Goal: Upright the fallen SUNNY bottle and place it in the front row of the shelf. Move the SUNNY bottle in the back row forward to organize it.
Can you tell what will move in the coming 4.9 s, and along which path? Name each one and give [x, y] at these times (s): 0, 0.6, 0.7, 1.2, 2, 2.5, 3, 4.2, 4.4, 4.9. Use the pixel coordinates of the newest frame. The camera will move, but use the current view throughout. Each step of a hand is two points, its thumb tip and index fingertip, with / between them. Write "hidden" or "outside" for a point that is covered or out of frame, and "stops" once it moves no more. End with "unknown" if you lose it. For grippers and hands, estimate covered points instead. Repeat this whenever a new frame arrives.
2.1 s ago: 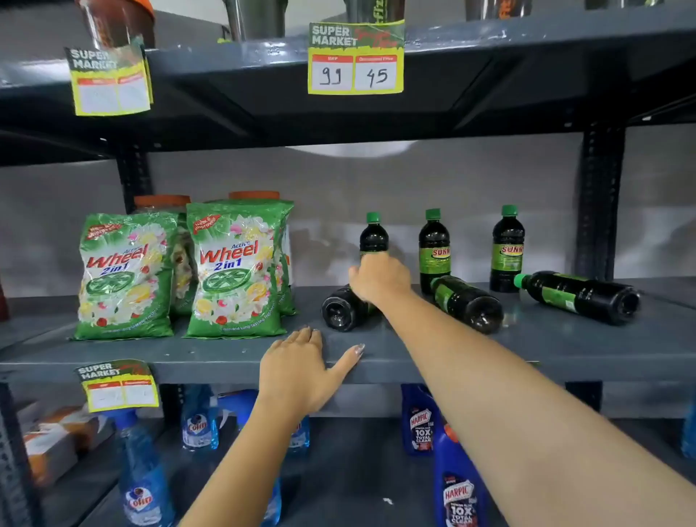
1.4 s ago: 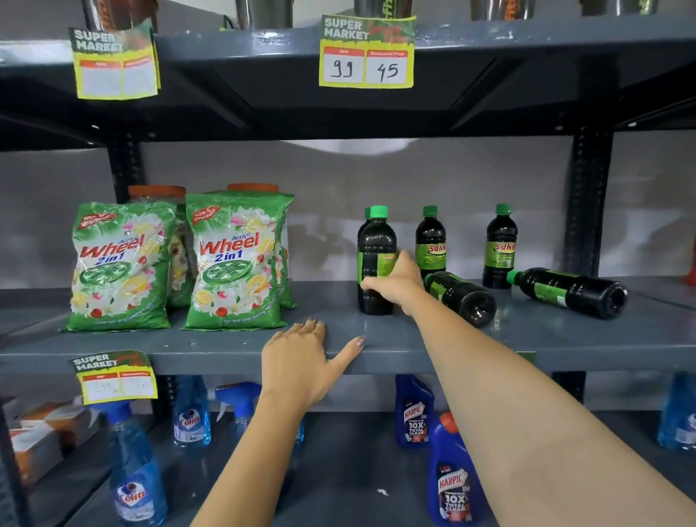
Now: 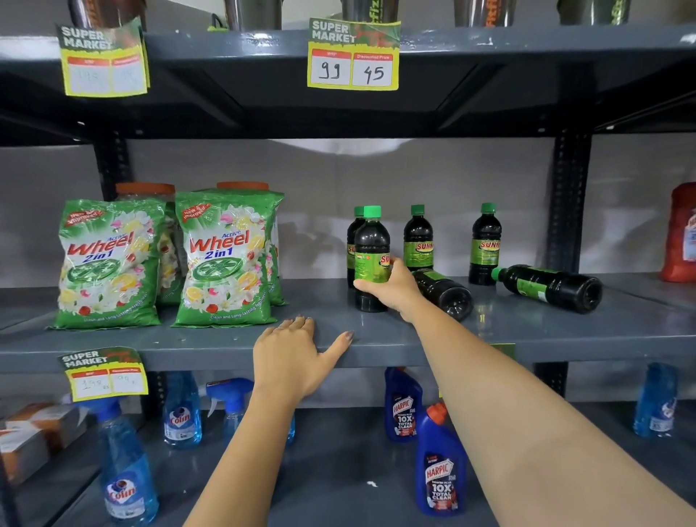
dark SUNNY bottle with green cap: [372, 261] [368, 261] [368, 261] [370, 263] [370, 274] stops
dark SUNNY bottle with green cap: [443, 292] [443, 292] [443, 292] [443, 292] [443, 292] [443, 292] [443, 292] [448, 261] stops
left hand: [348, 333]/[311, 348] [346, 332]/[310, 347] [347, 333]/[310, 349] [346, 334]/[309, 345] [347, 335]/[309, 334] [342, 324]/[314, 312] [454, 345]/[435, 337] [449, 344]/[441, 339] stops
right hand: [354, 284]/[378, 266] [355, 293]/[376, 270] [352, 292]/[382, 270] [348, 294]/[377, 274] [350, 319]/[352, 299] [403, 266]/[411, 251] [428, 246]/[444, 265] [434, 287]/[456, 255] [434, 290]/[444, 272] [429, 284]/[449, 264]

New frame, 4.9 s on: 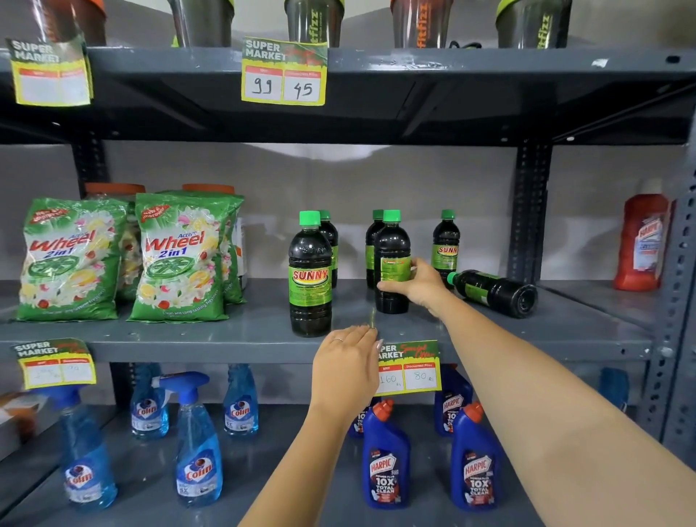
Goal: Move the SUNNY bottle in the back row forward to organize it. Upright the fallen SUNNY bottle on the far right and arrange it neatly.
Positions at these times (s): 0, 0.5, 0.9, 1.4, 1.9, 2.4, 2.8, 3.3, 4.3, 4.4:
dark SUNNY bottle with green cap: [494, 292] [494, 292] [494, 292] [494, 292] [494, 292] [494, 292] [494, 292] [494, 292] [460, 259] [460, 259]
left hand: [376, 345]/[374, 335] [375, 347]/[374, 335] [376, 344]/[374, 334] [375, 343]/[372, 334] [374, 344]/[362, 337] [374, 349]/[363, 346] [371, 340]/[364, 330] [475, 361]/[463, 338] [479, 368]/[470, 338] [480, 367]/[469, 337]
right hand: [376, 287]/[400, 268] [372, 290]/[396, 270] [382, 296]/[399, 268] [364, 288]/[396, 268] [371, 304]/[393, 274] [371, 318]/[387, 282] [395, 283]/[432, 250] [503, 267]/[520, 266] [443, 275]/[472, 256] [443, 278]/[474, 259]

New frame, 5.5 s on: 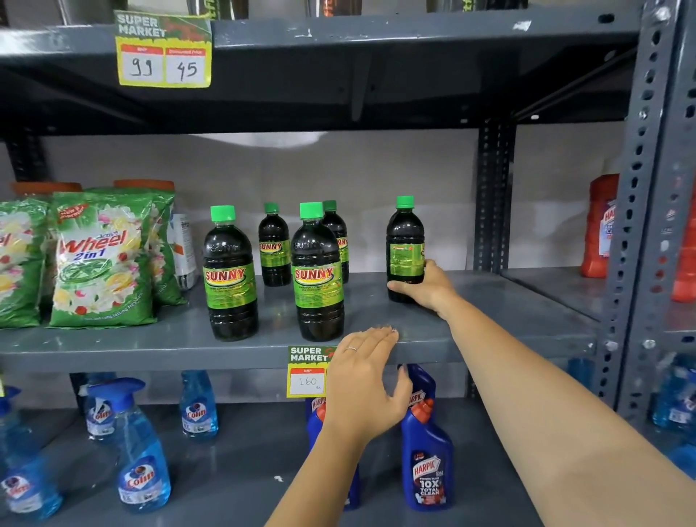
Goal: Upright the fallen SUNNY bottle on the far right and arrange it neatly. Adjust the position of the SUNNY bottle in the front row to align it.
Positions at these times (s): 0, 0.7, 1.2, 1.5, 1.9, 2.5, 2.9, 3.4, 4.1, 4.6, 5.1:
dark SUNNY bottle with green cap: [406, 252] [404, 253] [405, 252] [405, 252] [408, 254] [424, 264] [425, 266] stops
left hand: [405, 370]/[399, 337] [404, 371]/[398, 337] [403, 370]/[398, 336] [403, 370]/[398, 337] [404, 368]/[397, 337] [402, 358]/[395, 336] [394, 345]/[392, 335] [396, 344]/[391, 334] [395, 343]/[392, 333] [399, 342]/[395, 329] [349, 309]/[307, 287]
right hand: [385, 287]/[412, 269] [385, 285]/[409, 263] [384, 285]/[415, 260] [384, 280]/[417, 256] [386, 286]/[411, 271] [399, 307]/[426, 280] [400, 309]/[426, 282] [401, 310]/[424, 284] [400, 309]/[420, 285] [398, 306]/[437, 266] [405, 321]/[432, 269]

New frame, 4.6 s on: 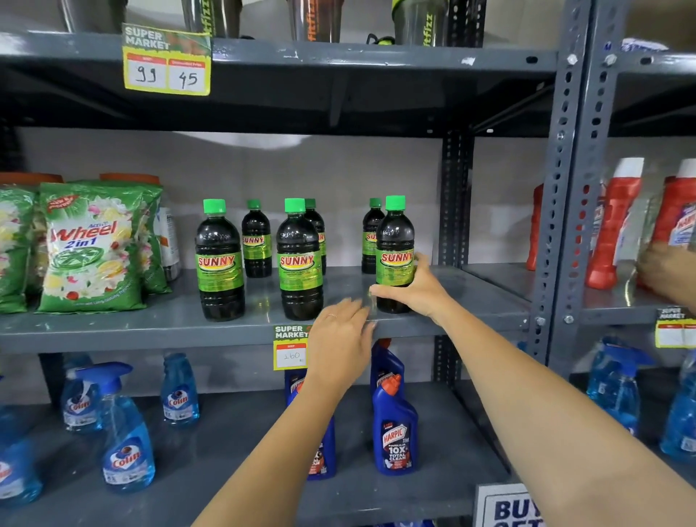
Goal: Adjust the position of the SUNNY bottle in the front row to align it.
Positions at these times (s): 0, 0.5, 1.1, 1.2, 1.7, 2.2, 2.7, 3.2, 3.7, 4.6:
left hand: [370, 319]/[366, 309] [326, 292]/[289, 274] [339, 295]/[312, 273] [338, 296]/[313, 274] [337, 298]/[314, 274] [263, 259]/[240, 247] [239, 304]/[218, 285] [244, 304]/[224, 280] [244, 303]/[218, 272] [234, 289]/[182, 260]
right hand: [369, 289]/[403, 257] [375, 302]/[398, 258] [376, 301]/[398, 259] [376, 301]/[398, 259] [377, 302]/[392, 261] [406, 269]/[428, 251] [290, 308]/[323, 283] [292, 309]/[322, 282] [292, 309]/[321, 283] [309, 292]/[359, 261]

